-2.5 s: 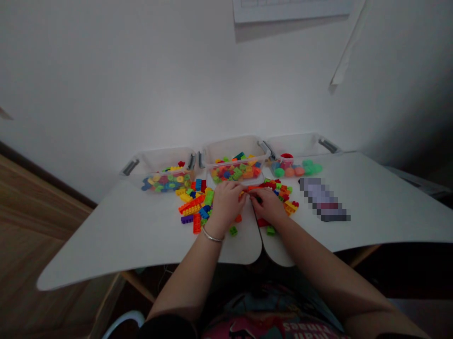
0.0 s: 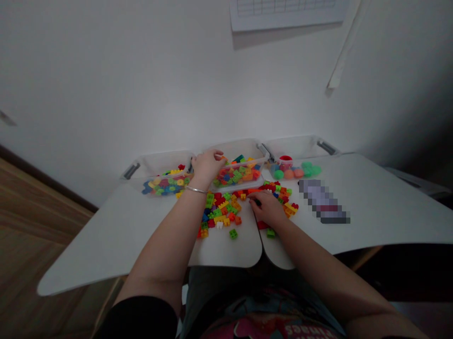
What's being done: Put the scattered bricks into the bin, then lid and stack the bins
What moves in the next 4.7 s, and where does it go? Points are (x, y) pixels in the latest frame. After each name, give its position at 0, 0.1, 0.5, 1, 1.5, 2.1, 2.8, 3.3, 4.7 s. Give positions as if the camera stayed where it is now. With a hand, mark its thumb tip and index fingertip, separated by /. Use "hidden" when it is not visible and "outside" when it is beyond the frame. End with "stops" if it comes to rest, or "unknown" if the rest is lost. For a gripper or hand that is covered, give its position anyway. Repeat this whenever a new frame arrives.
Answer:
small orange brick: (243, 196) (243, 196) (243, 196) hidden hidden (243, 203) (242, 203) (241, 204) (216, 154)
left hand: (224, 160)/(222, 155) (224, 160)/(222, 156) (223, 158)/(224, 152) (244, 197)/(247, 190) (245, 202)/(247, 200) (243, 205)/(247, 199) (246, 204)/(247, 200) (244, 207)/(245, 199) (221, 155)/(222, 152)

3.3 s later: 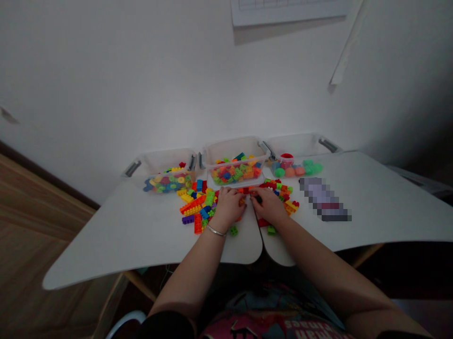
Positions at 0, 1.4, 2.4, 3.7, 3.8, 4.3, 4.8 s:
small orange brick: (242, 202) (218, 152) hidden hidden hidden hidden hidden
red brick: hidden (241, 190) (241, 190) (242, 182) (230, 164) (223, 146) hidden
left hand: (245, 204)/(246, 196) (222, 152)/(223, 150) (242, 200)/(242, 191) (243, 183)/(242, 176) (233, 168)/(230, 159) (228, 148)/(226, 144) (229, 154)/(229, 146)

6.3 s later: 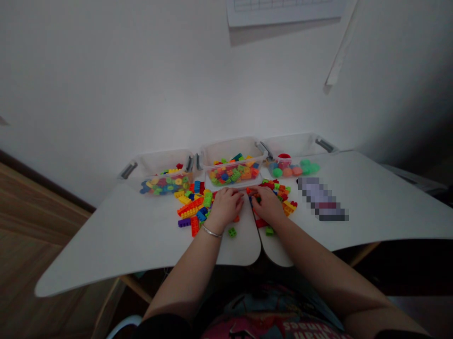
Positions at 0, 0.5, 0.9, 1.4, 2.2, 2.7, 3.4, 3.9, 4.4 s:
bright orange brick: hidden hidden (240, 198) (225, 154) hidden hidden hidden hidden hidden
small red brick: hidden hidden hidden hidden hidden hidden (241, 199) (239, 199) (252, 174)
left hand: (242, 200)/(243, 195) (237, 201)/(243, 197) (238, 198)/(243, 198) (223, 159)/(226, 150) (219, 154)/(222, 150) (235, 185)/(234, 186) (235, 201)/(239, 194) stops
right hand: (253, 197)/(248, 190) (253, 197)/(249, 190) (254, 198)/(248, 190) (254, 198)/(249, 190) (254, 197)/(250, 190) (254, 197)/(249, 189) (250, 199)/(246, 194) (241, 202)/(240, 199) (252, 178)/(250, 170)

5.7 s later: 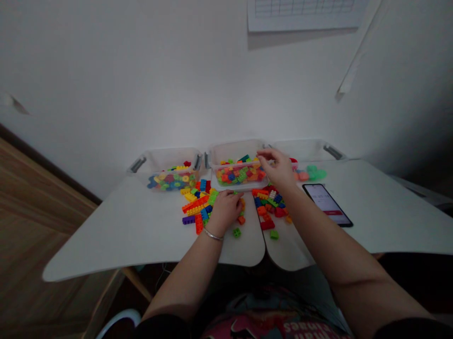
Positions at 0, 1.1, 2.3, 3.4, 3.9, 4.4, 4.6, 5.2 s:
small yellow brick: hidden (246, 201) (250, 142) hidden hidden hidden hidden hidden
left hand: (240, 203)/(243, 194) (239, 202)/(240, 203) (240, 203)/(241, 203) (240, 203)/(241, 200) (222, 191)/(219, 183) (218, 194)/(209, 188) (223, 195)/(213, 187) (210, 195)/(198, 189)
right hand: (258, 159)/(255, 156) (247, 203)/(245, 199) (250, 144)/(249, 139) (270, 199)/(266, 192) (258, 215)/(256, 203) (243, 234)/(233, 221) (249, 221)/(242, 213) (232, 236)/(223, 223)

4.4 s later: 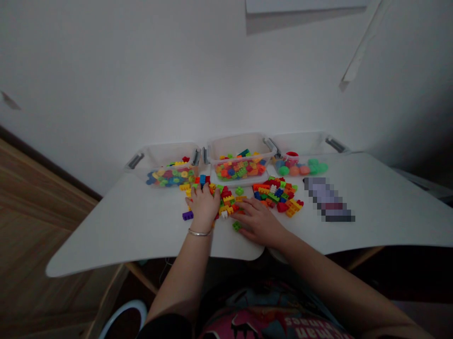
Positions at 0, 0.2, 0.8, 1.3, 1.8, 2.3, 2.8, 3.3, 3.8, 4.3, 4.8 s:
large lime green brick: hidden hidden hidden hidden hidden (244, 195) (260, 169) (243, 133) (234, 153) hidden hidden
left hand: (217, 189)/(207, 184) (222, 191)/(212, 182) (209, 190)/(197, 185) (223, 189)/(213, 179) (233, 192)/(230, 185) (237, 191)/(235, 188) (238, 194)/(238, 191) stops
right hand: (242, 229)/(232, 217) (248, 216)/(241, 208) (231, 231)/(223, 218) (240, 217)/(232, 209) (240, 212)/(236, 200) (242, 198)/(242, 191) (259, 174)/(262, 168) (243, 136)/(246, 132) (239, 145)/(242, 136) (255, 183)/(251, 179) (257, 196)/(254, 188)

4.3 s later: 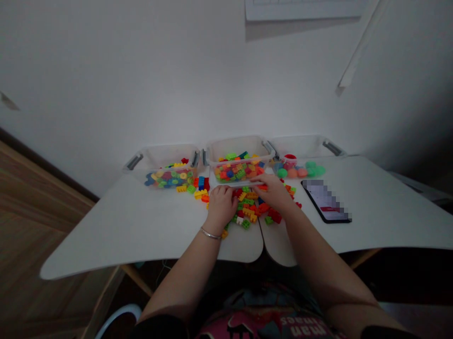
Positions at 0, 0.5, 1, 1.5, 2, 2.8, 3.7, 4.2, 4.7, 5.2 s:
yellow square brick: hidden hidden (256, 195) (262, 183) (271, 141) hidden hidden hidden hidden hidden
right hand: (254, 185)/(250, 181) (256, 198)/(252, 190) (254, 198)/(253, 193) (263, 186)/(263, 181) (268, 146)/(271, 141) (239, 150)/(241, 140) (249, 196)/(242, 189) (254, 194)/(251, 187) (250, 196)/(250, 189) (249, 196)/(251, 191)

